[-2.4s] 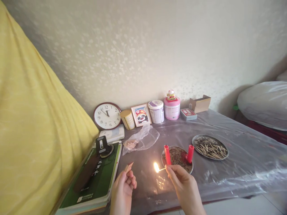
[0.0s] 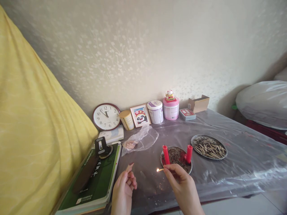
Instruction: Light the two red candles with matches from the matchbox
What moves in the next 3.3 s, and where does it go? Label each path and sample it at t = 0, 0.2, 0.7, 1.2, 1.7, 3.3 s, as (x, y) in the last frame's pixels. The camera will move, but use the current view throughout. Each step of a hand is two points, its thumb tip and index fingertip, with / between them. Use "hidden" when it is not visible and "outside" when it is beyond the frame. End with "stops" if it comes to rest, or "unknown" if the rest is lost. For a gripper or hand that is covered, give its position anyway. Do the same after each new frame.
wooden match: (161, 170) (161, 170) (161, 169) (165, 164) (172, 156) (170, 146)
left hand: (126, 170)/(131, 165) (126, 170)/(131, 165) (127, 170)/(132, 165) (127, 171)/(132, 167) (127, 171)/(131, 171) (125, 170)/(131, 171)
right hand: (164, 169)/(163, 170) (165, 168)/(163, 170) (165, 166)/(165, 171) (170, 161)/(169, 166) (178, 153)/(176, 158) (175, 146)/(173, 153)

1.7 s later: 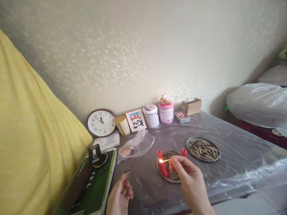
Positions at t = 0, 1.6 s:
wooden match: (165, 161) (164, 150)
right hand: (172, 158)/(170, 163) (169, 151)/(167, 157)

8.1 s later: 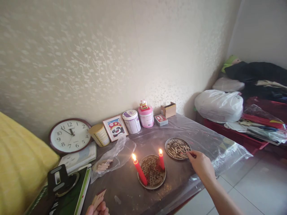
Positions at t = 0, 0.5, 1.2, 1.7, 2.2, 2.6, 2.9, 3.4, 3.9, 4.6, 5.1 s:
small brown matchbox: hidden hidden (124, 205) (122, 208) (124, 204) (125, 203) (125, 204) (127, 206) (129, 205) outside outside
right hand: (187, 152)/(186, 155) (187, 150)/(185, 152) (129, 196)/(120, 213) outside/(126, 198) (128, 207)/(132, 203) (128, 206)/(131, 204) (130, 204)/(131, 206) (134, 198)/(135, 204) (136, 193)/(140, 195) outside outside

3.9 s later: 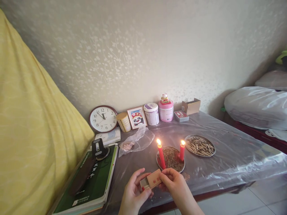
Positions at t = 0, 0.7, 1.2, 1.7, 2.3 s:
small brown matchbox: (152, 180) (148, 190) (149, 193) (151, 196) (155, 190)
left hand: (150, 187)/(144, 170) (156, 198)/(154, 184) (155, 203)/(157, 189) (157, 209)/(159, 196) (156, 201)/(152, 184)
right hand: (158, 172)/(160, 176) (153, 193)/(147, 195) (155, 196)/(152, 201) (157, 200)/(155, 204) (163, 167)/(164, 176)

